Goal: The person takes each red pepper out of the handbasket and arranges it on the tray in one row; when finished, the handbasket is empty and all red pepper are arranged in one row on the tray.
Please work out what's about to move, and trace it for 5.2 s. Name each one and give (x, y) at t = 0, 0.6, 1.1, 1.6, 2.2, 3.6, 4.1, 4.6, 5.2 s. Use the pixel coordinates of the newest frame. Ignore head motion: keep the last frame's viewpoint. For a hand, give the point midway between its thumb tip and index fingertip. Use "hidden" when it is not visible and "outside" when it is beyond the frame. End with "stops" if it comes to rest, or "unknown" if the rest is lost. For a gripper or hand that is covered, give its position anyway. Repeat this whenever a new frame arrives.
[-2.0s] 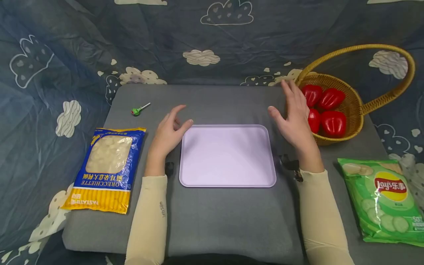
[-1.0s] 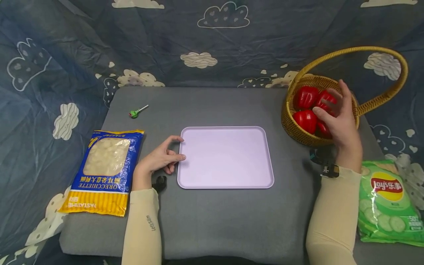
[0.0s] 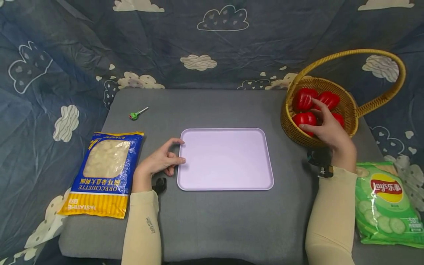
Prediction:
red bell pepper: (305, 122) (305, 122) (305, 122) (304, 121) (304, 122) (311, 114) (274, 116) (224, 126) (202, 134)
right hand: (310, 112) (310, 115) (310, 117) (308, 119) (309, 119) (319, 106) (285, 111) (232, 123) (208, 130)

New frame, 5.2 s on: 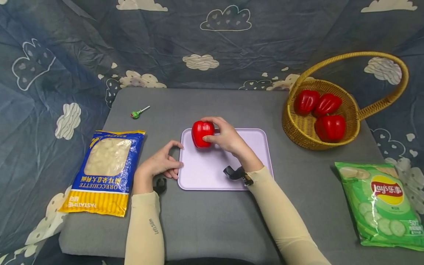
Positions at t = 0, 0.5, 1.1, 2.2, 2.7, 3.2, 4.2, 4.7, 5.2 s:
red bell pepper: (203, 134) (194, 138) (191, 137) stops
right hand: (209, 129) (200, 133) (196, 131) (221, 121) (315, 98) (343, 102) (333, 106) (329, 110) (326, 117)

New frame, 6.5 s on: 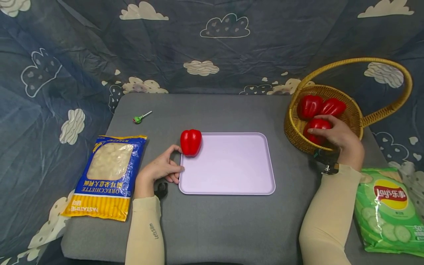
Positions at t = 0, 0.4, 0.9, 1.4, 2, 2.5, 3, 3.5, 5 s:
red bell pepper: (319, 130) (320, 129) (322, 126) (321, 118) (270, 119) (220, 138) (213, 140) stops
right hand: (319, 124) (321, 121) (324, 118) (321, 111) (270, 112) (220, 133) (212, 136) (209, 135) (330, 91)

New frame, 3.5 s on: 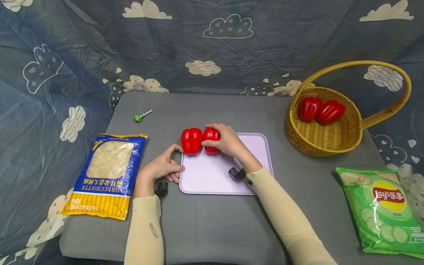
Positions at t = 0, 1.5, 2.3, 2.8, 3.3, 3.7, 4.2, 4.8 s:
right hand: (210, 135) (331, 93) (347, 95) (338, 100) (338, 105) (333, 107) stops

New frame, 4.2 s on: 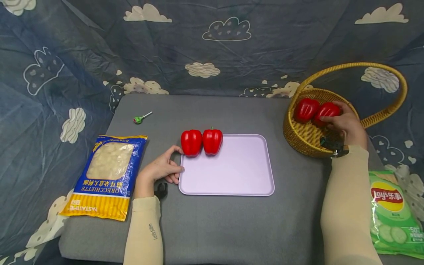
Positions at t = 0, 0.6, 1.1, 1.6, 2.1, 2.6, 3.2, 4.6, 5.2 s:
red bell pepper: (327, 114) (327, 114) (328, 114) (337, 109) (338, 104) (306, 107) (253, 125) (233, 142) (233, 143)
right hand: (331, 109) (331, 109) (333, 108) (343, 104) (346, 99) (312, 105) (259, 124) (237, 139) (238, 138)

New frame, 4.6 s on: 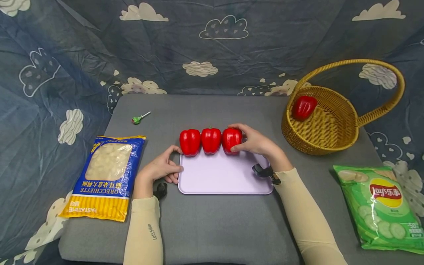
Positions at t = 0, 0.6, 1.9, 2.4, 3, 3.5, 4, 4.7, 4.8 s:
right hand: (236, 138) (237, 137) (336, 85) (324, 91) (316, 97) (315, 99) (313, 100) stops

